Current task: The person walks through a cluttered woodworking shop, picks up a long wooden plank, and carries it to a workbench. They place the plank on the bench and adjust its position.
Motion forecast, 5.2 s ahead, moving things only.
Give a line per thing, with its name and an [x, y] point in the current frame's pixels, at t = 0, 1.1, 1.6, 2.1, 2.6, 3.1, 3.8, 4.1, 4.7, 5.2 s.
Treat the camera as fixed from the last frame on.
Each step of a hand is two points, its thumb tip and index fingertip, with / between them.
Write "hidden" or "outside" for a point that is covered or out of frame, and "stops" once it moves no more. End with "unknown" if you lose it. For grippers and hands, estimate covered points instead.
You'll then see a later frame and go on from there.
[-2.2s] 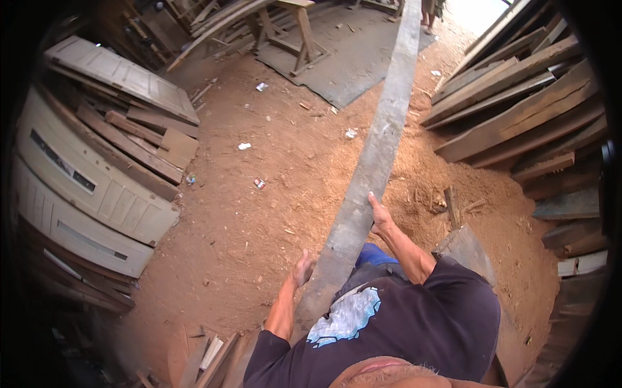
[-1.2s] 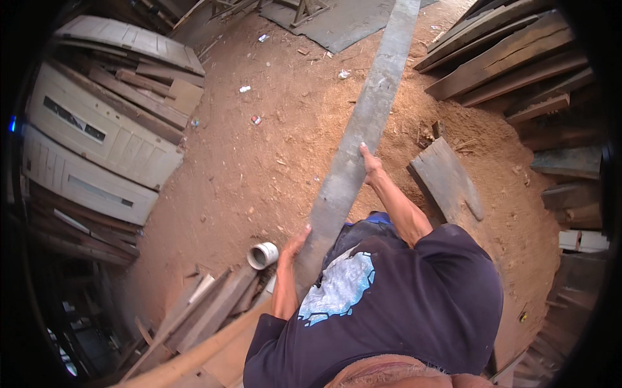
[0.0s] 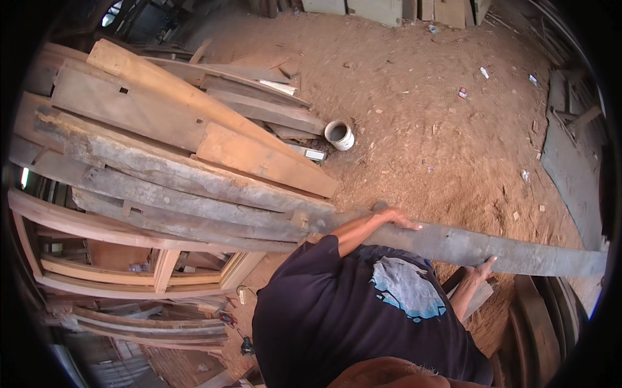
long gray wooden plank: [496, 252] [448, 288] [402, 304] [351, 318] [314, 321] [278, 339] [269, 333] [265, 341] [262, 347] [246, 348]
left hand: [418, 229]/[402, 220] [337, 258]/[335, 249] [297, 279]/[300, 273] [266, 296]/[273, 289] [241, 306]/[246, 303] [236, 324]/[242, 316] [223, 330]/[228, 327] [222, 339]/[228, 334] [222, 343]/[228, 337] [217, 350]/[222, 343]
right hand: [495, 254]/[487, 243] [424, 285]/[419, 275] [374, 302]/[371, 293] [328, 317]/[328, 308] [289, 325]/[288, 317] [275, 337]/[274, 329] [248, 339]/[252, 334] [249, 344]/[255, 340] [255, 352]/[253, 345] [237, 354]/[236, 348]

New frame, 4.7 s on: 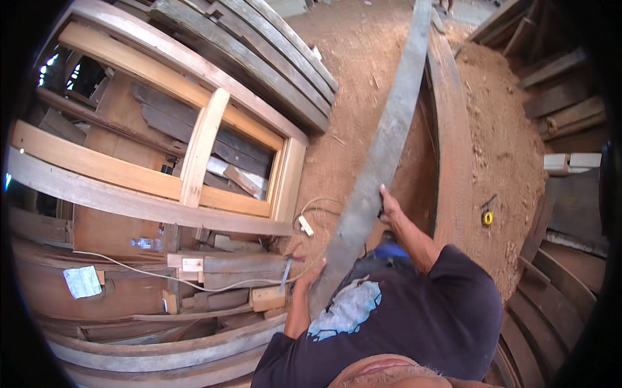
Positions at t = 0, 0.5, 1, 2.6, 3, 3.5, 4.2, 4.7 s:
long gray wooden plank: [384, 158] [367, 187] [369, 217] [382, 189] [388, 156] [374, 192] [387, 163] [369, 200]
left hand: [324, 257]/[323, 257] [325, 258]/[324, 257] [301, 298]/[303, 290] [299, 321]/[305, 323] [311, 290]/[318, 290] [315, 284]/[326, 288] [313, 289]/[322, 289] [327, 261]/[342, 266]
right hand: [382, 185]/[371, 189] [361, 239]/[351, 242] [365, 235]/[356, 239] [360, 246]/[361, 251] [372, 205]/[372, 210] [375, 214]/[375, 216] [373, 218]/[376, 215] [381, 189]/[379, 189]

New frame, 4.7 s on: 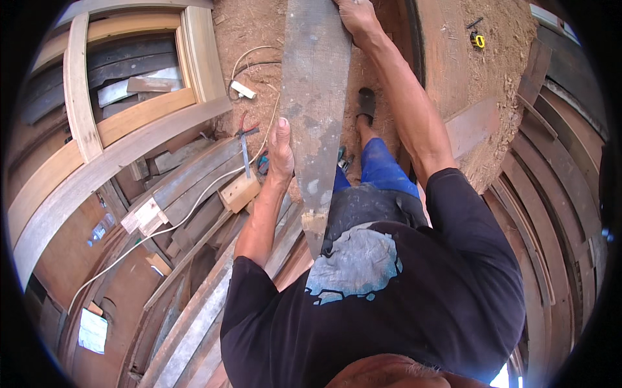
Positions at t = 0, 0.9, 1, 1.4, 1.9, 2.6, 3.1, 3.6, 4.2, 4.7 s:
long gray wooden plank: [317, 8] [337, 15] outside outside outside outside outside outside outside outside
left hand: [281, 120]/[307, 118] [307, 108]/[323, 117] [318, 105]/[335, 113] [361, 111]/[376, 112] [425, 142]/[398, 124] [226, 72]/[230, 80] outside unknown
right hand: outside outside/[354, 4] outside/[369, 7] outside/[399, 8] [441, 11]/[448, 23] [428, 32]/[426, 45] outside outside outside/[443, 17] [475, 24]/[464, 42]

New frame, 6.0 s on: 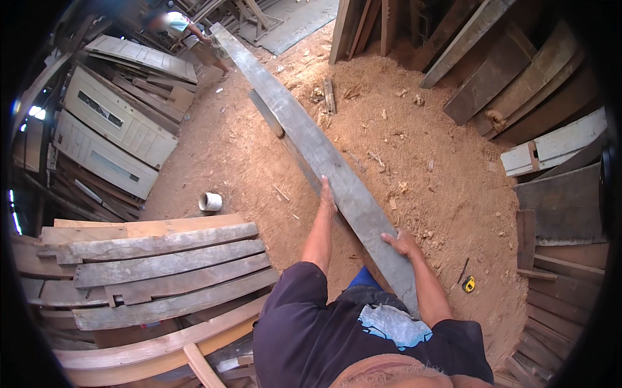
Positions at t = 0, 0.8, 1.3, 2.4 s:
long gray wooden plank: [326, 165] [337, 174] [339, 194] [311, 117]
left hand: [322, 175]/[335, 175] [353, 209]/[365, 210] [376, 250]/[384, 248] [241, 271]/[246, 271]
right hand: [382, 235]/[393, 231] [412, 278]/[415, 272] [426, 303]/[431, 294] [393, 207]/[404, 206]

